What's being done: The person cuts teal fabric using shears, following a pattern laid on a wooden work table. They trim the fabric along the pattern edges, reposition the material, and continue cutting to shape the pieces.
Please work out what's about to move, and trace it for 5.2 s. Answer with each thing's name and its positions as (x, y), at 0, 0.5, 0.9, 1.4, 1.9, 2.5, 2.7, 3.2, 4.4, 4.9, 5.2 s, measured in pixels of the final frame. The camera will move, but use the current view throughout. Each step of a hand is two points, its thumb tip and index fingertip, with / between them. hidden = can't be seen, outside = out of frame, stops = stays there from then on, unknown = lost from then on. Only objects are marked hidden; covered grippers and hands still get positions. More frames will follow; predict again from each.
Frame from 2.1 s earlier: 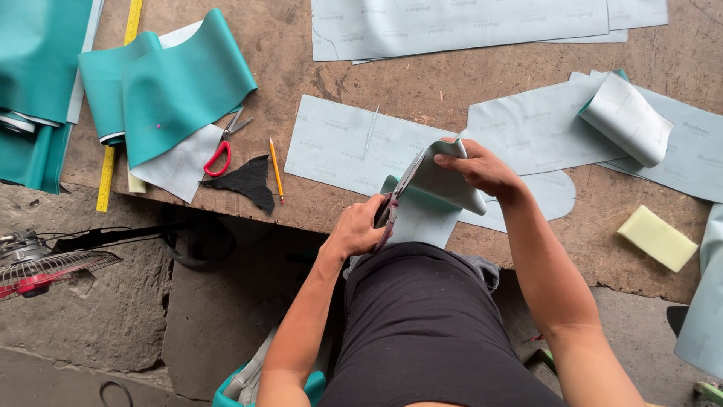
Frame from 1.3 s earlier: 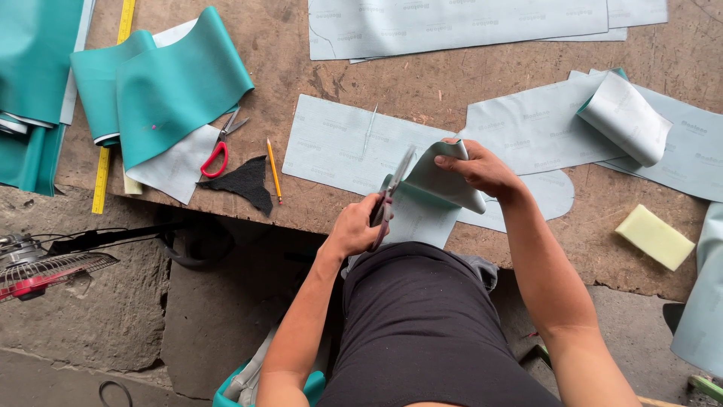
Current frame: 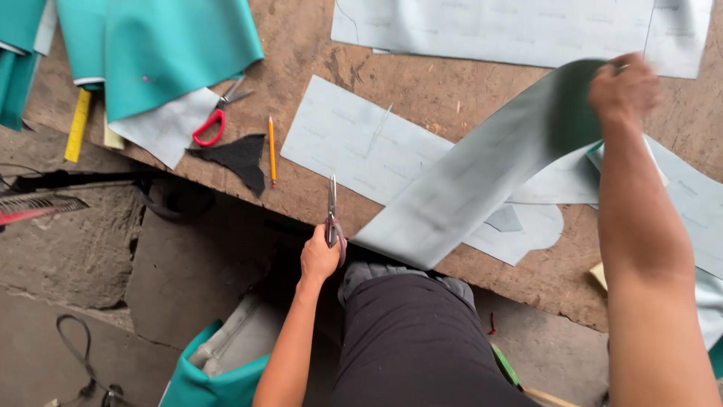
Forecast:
large dark-handled shears: (332, 220) (352, 213) (353, 203) (324, 196) (317, 155) (316, 153) (317, 154) (312, 156) (474, 231) (486, 234) (464, 224)
teal fabric strip with grey backing: (474, 175) (508, 167) (521, 184) (491, 211) (421, 190) (426, 196) (435, 188) (399, 221) (429, 218) (420, 213) (449, 219)
left hand: (340, 236)/(334, 225) (371, 232)/(353, 224) (371, 226)/(350, 216) (341, 219)/(319, 207) (323, 179)/(305, 162) (323, 179)/(304, 163) (323, 179)/(305, 162) (328, 181)/(310, 170) (480, 244)/(474, 231) (488, 250)/(475, 233) (458, 246)/(443, 229)
right hand: (601, 70)/(618, 64) (489, 200)/(515, 163) (507, 209)/(537, 177) (481, 227)/(523, 215) (410, 258)/(405, 230) (470, 203)/(487, 191) (513, 157)/(536, 153) (436, 217)/(437, 212) (488, 244)/(497, 225) (490, 244)/(486, 237) (504, 239)/(500, 234)

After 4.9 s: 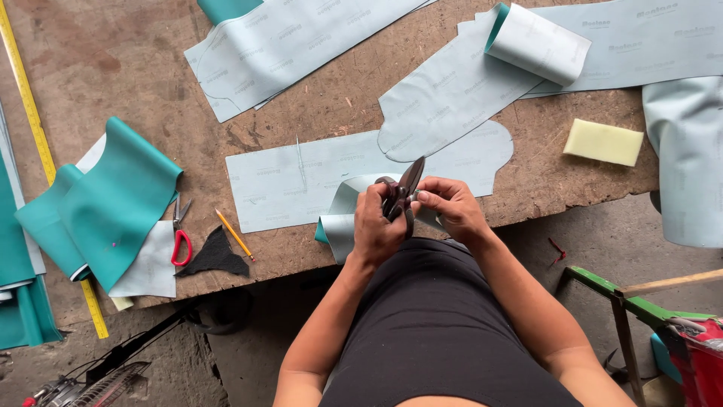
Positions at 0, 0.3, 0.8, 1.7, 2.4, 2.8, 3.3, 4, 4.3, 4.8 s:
large dark-handled shears: (403, 192) (387, 195) (398, 206) (364, 193) (326, 187) (313, 214) (341, 219) (335, 188) (339, 191) (343, 187)
teal fabric strip with grey backing: (352, 209) (379, 198) (374, 198) (395, 203) (389, 208) (383, 208) (395, 224) (407, 257) (402, 250) (401, 247)
left hand: (415, 204)/(393, 198) (394, 215)/(374, 210) (398, 234)/(385, 218) (380, 205)/(367, 201) (360, 190)/(343, 188) (348, 214)/(328, 210) (357, 241)/(341, 227) (289, 230)/(293, 196) (305, 229)/(291, 203) (306, 223)/(296, 196)
right hand: (418, 196)/(413, 193) (428, 185)/(424, 183) (419, 186)/(417, 186) (421, 182)/(418, 165) (402, 182)/(400, 171) (398, 171)/(392, 165) (410, 168)/(409, 166) (447, 194)/(441, 169) (440, 188)/(441, 174) (435, 191)/(442, 178)

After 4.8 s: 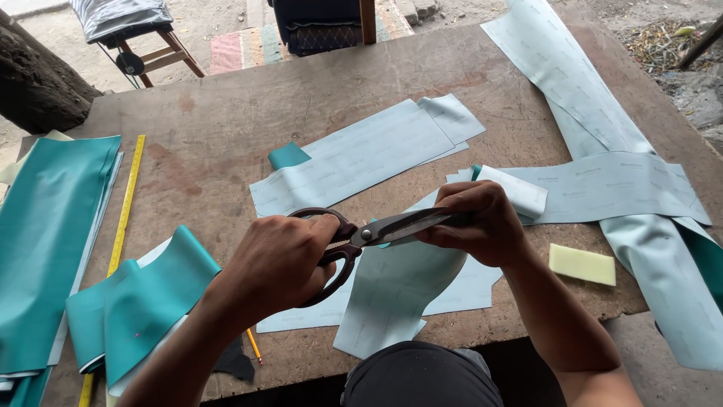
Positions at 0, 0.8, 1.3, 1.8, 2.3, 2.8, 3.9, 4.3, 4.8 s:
large dark-handled shears: (361, 236) (326, 279) (404, 310) (396, 316) (405, 345) (400, 359) (338, 307) (358, 342) (389, 321)
teal fabric strip with grey backing: (399, 283) (471, 211) (661, 127) (522, 179) (510, 198) (516, 195) (504, 248) (377, 283) (377, 283)
round-ended teal fabric strip with grey backing: (514, 194) (514, 194) (514, 194) (514, 194) (514, 194) (452, 198) (482, 217) (392, 244) (392, 244)
marked teal fabric strip with grey backing: (610, 188) (610, 188) (610, 188) (610, 188) (610, 188) (610, 188) (610, 188) (610, 188) (589, 205)
left hand: (335, 258)/(331, 240) (328, 300)/(326, 294) (406, 328)/(393, 338) (416, 327)/(406, 334) (427, 354)/(414, 361) (420, 369)/(409, 375) (356, 317)/(343, 316) (376, 348)/(361, 350) (407, 331)/(393, 329)
right hand: (418, 234)/(423, 229) (568, 128)/(572, 131) (523, 131)/(525, 127) (432, 247)/(413, 223) (430, 253)/(421, 224) (434, 237)/(436, 216) (443, 278)/(436, 256) (559, 213)/(561, 212) (659, 208)/(690, 230)

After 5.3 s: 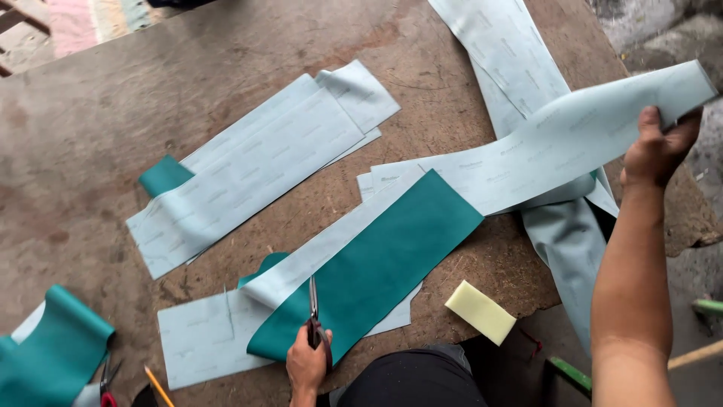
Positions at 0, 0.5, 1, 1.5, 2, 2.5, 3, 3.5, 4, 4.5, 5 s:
large dark-handled shears: (315, 321) (230, 385) (233, 392) outside outside outside outside outside outside outside outside
marked teal fabric strip with grey backing: (548, 147) (293, 346) outside outside outside outside outside outside outside outside outside
left hand: (327, 331)/(317, 328) outside/(259, 362) (270, 398)/(263, 381) outside outside outside outside outside outside outside outside
right hand: (649, 114)/(679, 88) (367, 245)/(358, 225) (288, 351)/(294, 342) (285, 380)/(281, 356) (280, 389)/(284, 367) (284, 387)/(287, 362) (281, 386)/(283, 362) (289, 378)/(291, 349) (290, 397)/(291, 362) (292, 384)/(294, 349) (293, 389)/(291, 361)

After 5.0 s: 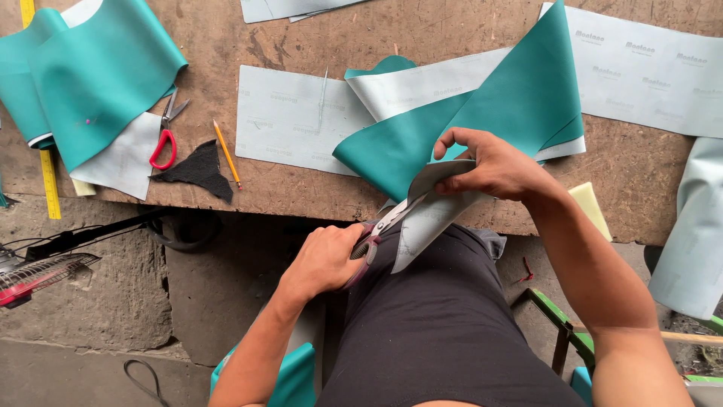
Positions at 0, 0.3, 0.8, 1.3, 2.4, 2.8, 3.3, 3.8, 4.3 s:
large dark-handled shears: (376, 231) (370, 229) (359, 228) (360, 227) (359, 226) (360, 224) (363, 221) (366, 217) (371, 222)
marked teal fabric strip with grey backing: (446, 181) (444, 167) (424, 179) (418, 183) (413, 188) (411, 188) (405, 185) (403, 173) (407, 176)
left hand: (371, 255)/(356, 247) (368, 252)/(349, 248) (353, 257)/(340, 252) (350, 252)/(338, 246) (344, 251)/(334, 242) (341, 248)/(335, 238) (344, 246)/(339, 234) (361, 239)/(344, 234) (370, 243)/(353, 236)
right hand: (437, 188)/(438, 161) (448, 146)/(442, 122) (444, 180)/(423, 165) (441, 183)/(408, 170) (434, 190)/(398, 177) (431, 190)/(397, 175) (424, 191)/(392, 170) (416, 180)/(395, 148) (416, 188)/(401, 157)

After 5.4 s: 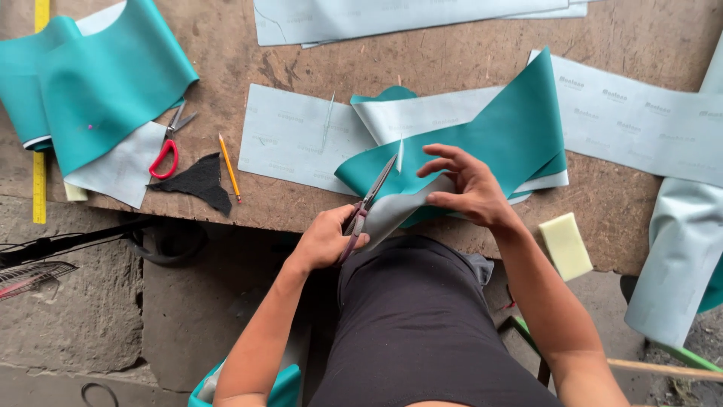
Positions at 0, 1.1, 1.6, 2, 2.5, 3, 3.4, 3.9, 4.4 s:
large dark-handled shears: (364, 209) (437, 146) (409, 197) (408, 217) (407, 215) (404, 217) (399, 218) (398, 220) (397, 224)
marked teal fabric strip with grey backing: (429, 190) (535, 170) (505, 164) (489, 174) (478, 181) (469, 181) (463, 182) (460, 188) (456, 194)
left hand: (372, 236)/(359, 228) (473, 190)/(463, 153) (419, 230)/(414, 206) (413, 245)/(398, 232) (414, 241)/(396, 237) (409, 239)/(392, 239) (405, 238)/(386, 240) stops
right hand: (430, 201)/(428, 149) (562, 163)/(568, 157) (533, 135)/(524, 150) (499, 142)/(488, 152) (474, 153)/(468, 171) (458, 168)/(462, 177) (455, 172)/(461, 173) (442, 176)/(449, 170) (433, 187)/(446, 188)

